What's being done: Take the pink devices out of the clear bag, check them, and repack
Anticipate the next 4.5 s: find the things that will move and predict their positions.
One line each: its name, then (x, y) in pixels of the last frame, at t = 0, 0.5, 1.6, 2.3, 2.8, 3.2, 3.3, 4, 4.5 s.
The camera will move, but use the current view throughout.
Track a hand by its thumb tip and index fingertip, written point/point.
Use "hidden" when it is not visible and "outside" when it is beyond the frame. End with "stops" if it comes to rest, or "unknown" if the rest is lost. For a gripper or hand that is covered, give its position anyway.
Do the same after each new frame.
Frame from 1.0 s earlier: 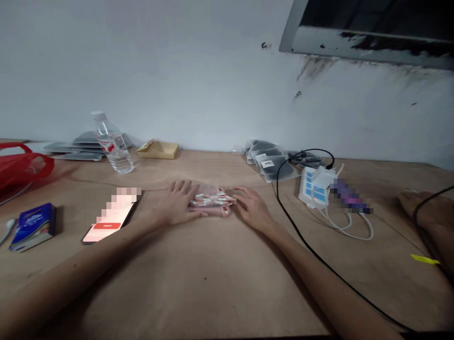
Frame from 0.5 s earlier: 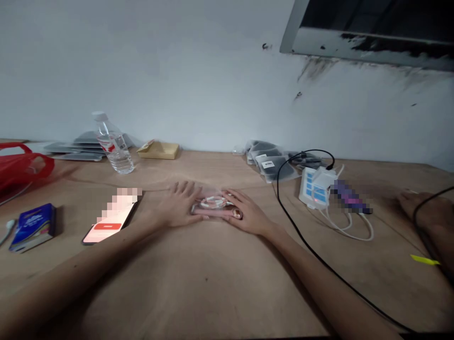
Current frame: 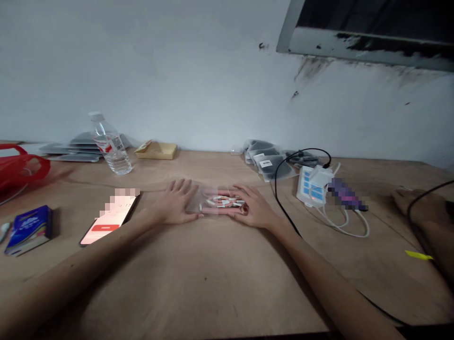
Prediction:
pink-handled beaded jump rope bundle: (223, 203) (232, 198) (215, 209) (211, 204) (211, 195) (204, 200) (203, 201) (208, 203) (209, 205)
clear plastic bag: (190, 201) (185, 190) (177, 172) stops
left hand: (202, 216)/(198, 186) (192, 200)/(189, 183) (211, 221)/(217, 200) (207, 211)/(211, 195) (210, 202)/(210, 197) (216, 195)/(219, 200) (216, 198)/(218, 202) (224, 211)/(222, 211) (224, 213)/(225, 212)
right hand: (230, 213)/(227, 193) (234, 204)/(233, 189) (227, 207)/(219, 193) (226, 206)/(220, 192) (236, 193)/(222, 183) (202, 179)/(194, 169) (199, 181)/(194, 171) (216, 161)/(194, 167) (219, 156)/(191, 170)

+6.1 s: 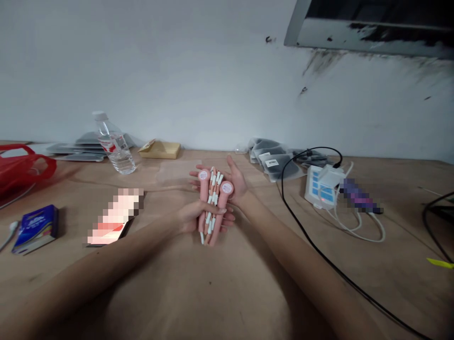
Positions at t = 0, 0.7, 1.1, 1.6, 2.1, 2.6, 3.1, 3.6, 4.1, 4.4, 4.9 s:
pink-handled beaded jump rope bundle: (213, 204) (212, 200) (213, 208) (214, 208) (216, 208) (217, 208) (219, 209) (223, 209) (222, 210) (224, 211) (225, 213)
clear plastic bag: (181, 172) (181, 172) (181, 172) (181, 172) (181, 172) (181, 172) (181, 172) (180, 172) (183, 183) (179, 188) (181, 192)
left hand: (225, 212)/(228, 210) (208, 205)/(204, 193) (220, 220)/(210, 196) (218, 217)/(216, 197) (217, 218)/(214, 199) (215, 218)/(214, 197) (215, 216)/(216, 198) (193, 184)/(193, 174) (195, 183)/(191, 179) (193, 192)/(190, 179) (196, 198)/(195, 184)
right hand: (226, 154)/(198, 166) (232, 203)/(227, 189) (224, 217)/(219, 193) (222, 221)/(218, 194) (226, 218)/(225, 189) (227, 220)/(225, 191) (224, 222)/(222, 192) (235, 219)/(227, 199) (220, 224)/(218, 197) (225, 224)/(219, 200) (228, 226)/(221, 203)

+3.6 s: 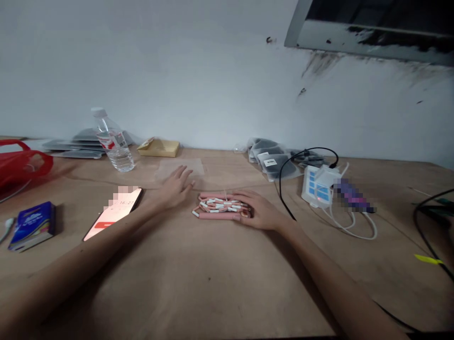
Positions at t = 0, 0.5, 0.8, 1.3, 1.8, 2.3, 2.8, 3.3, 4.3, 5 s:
pink-handled beaded jump rope bundle: (222, 207) (221, 208) (223, 209) (224, 212) (233, 196) (232, 201) (229, 205) (224, 205) (216, 210) (211, 203)
clear plastic bag: (179, 170) (182, 181) (179, 186) (180, 190) (184, 196) (185, 198) (189, 201) (192, 202) (199, 208) (194, 202)
left hand: (193, 182)/(193, 173) (195, 182)/(190, 177) (192, 191)/(189, 178) (196, 196)/(194, 182) (203, 211)/(200, 183) (203, 215)/(204, 186) (203, 221)/(208, 189) (206, 221)/(212, 190) (215, 229)/(218, 198) (209, 222)/(211, 192)
right hand: (234, 217)/(226, 197) (219, 222)/(217, 195) (224, 223)/(218, 199) (227, 224)/(220, 202) (233, 208)/(231, 190) (232, 213)/(229, 191) (230, 213)/(223, 195) (229, 206)/(221, 197) (236, 193)/(230, 182) (229, 216)/(223, 190)

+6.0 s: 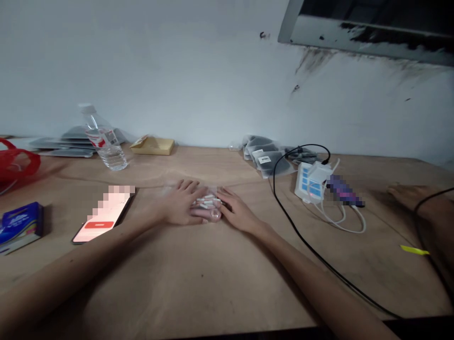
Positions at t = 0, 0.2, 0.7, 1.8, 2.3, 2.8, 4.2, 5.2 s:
pink-handled beaded jump rope bundle: (201, 207) (200, 205) (199, 208) (193, 204) (193, 207) (193, 207) (209, 205) (210, 200)
clear plastic bag: (192, 203) (191, 202) (191, 204) (187, 202) (189, 205) (191, 207) (208, 205) (210, 200)
left hand: (205, 221)/(208, 192) (204, 221)/(208, 192) (207, 224)/(210, 192) (204, 219)/(206, 188) (206, 224)/(207, 188) (203, 209)/(200, 194) unknown
right hand: (215, 204)/(209, 193) (221, 209)/(216, 192) (214, 212)/(211, 194) (222, 211)/(212, 196) (222, 206)/(215, 194) (224, 198)/(223, 191) (223, 205)/(220, 186) (224, 207)/(221, 189)

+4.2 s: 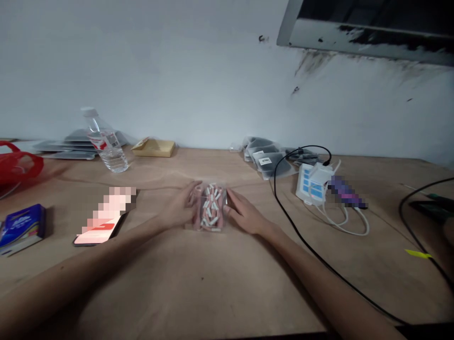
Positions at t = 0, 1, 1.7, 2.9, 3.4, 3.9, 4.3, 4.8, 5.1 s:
pink-handled beaded jump rope bundle: (210, 207) (211, 203) (211, 203) (195, 198) (196, 202) (197, 205) (201, 208) (212, 202) (214, 204)
clear plastic bag: (209, 207) (211, 202) (211, 202) (193, 197) (193, 201) (195, 203) (199, 207) (191, 198) (192, 200)
right hand: (223, 207)/(221, 188) (225, 209)/(222, 191) (225, 210)/(222, 190) (222, 213)/(217, 205) (223, 209)/(218, 194) (222, 209)/(217, 200) (223, 206)/(217, 207) (236, 204)/(234, 190) (221, 218)/(217, 193)

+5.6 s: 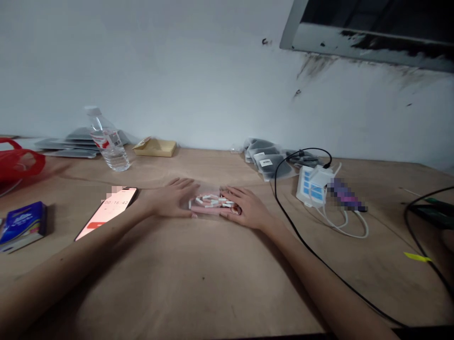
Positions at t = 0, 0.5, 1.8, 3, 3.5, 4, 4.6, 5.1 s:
pink-handled beaded jump rope bundle: (215, 203) (225, 199) (219, 209) (216, 200) (212, 196) (213, 201) stops
clear plastic bag: (193, 199) (184, 190) (175, 171) stops
left hand: (195, 217)/(201, 187) (190, 204)/(194, 186) (212, 222)/(216, 200) (229, 201)/(231, 203) (225, 199)/(227, 203) (227, 205)/(228, 209) (226, 209)/(229, 210) (224, 211)/(230, 212)
right hand: (222, 214)/(219, 195) (230, 209)/(227, 190) (231, 192)/(226, 187) (223, 175)/(208, 186) (210, 177)/(200, 172) (220, 157)/(196, 166) (228, 156)/(195, 172) (225, 156)/(195, 169)

